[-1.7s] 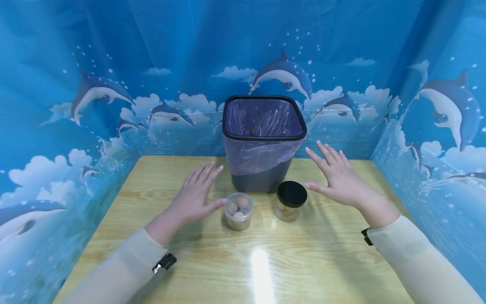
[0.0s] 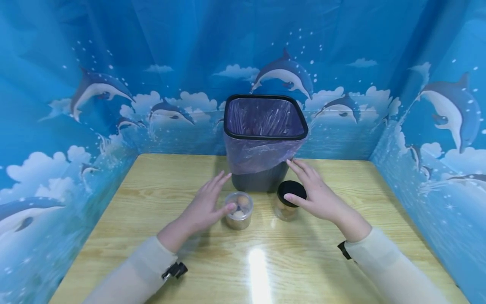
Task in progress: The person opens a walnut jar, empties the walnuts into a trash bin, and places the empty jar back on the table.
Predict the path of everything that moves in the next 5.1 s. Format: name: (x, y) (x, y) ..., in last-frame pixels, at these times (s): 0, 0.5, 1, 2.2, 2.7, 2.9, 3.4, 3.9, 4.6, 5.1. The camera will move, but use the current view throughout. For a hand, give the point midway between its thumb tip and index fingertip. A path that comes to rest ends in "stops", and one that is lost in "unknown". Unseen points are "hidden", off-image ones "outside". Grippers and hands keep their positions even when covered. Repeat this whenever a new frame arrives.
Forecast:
left hand: (231, 189) (233, 191) (233, 192) (232, 198) stops
right hand: (286, 178) (280, 180) (272, 183) (254, 199) (250, 203) (250, 205) (247, 206) (247, 206) (245, 206) (242, 208)

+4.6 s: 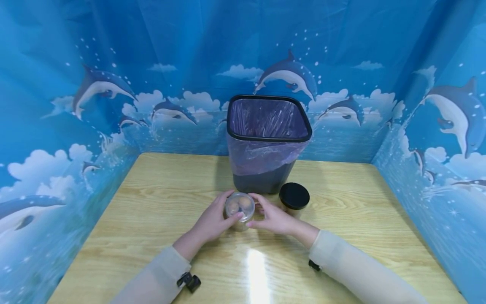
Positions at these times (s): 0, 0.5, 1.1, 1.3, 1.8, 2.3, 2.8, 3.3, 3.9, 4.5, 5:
clear plastic jar of walnuts: (241, 211) (241, 211) (240, 211) (240, 211) (241, 211) (241, 208) (244, 205) (245, 202) (251, 201) (254, 201) (257, 202)
clear plastic jar lid: (240, 207) (240, 206) (240, 206) (240, 207) (241, 207) (241, 205) (242, 202) (242, 200) (243, 197) stops
right hand: (247, 208) (244, 210) (243, 210) (243, 210) (245, 210) (247, 207) (250, 205) (252, 203) (254, 203) (256, 203) (258, 205)

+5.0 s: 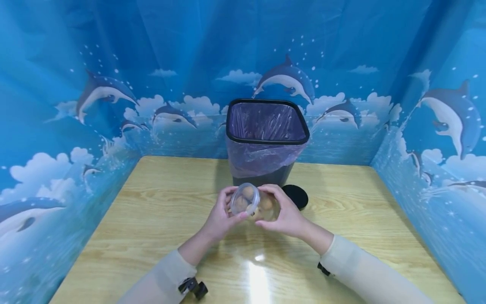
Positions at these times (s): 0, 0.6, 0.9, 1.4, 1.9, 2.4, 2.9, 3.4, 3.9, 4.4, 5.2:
left hand: (242, 200) (243, 200) (243, 200) (246, 200) (249, 201) (251, 202) (252, 202) (251, 200) (251, 199) (250, 198) (255, 197)

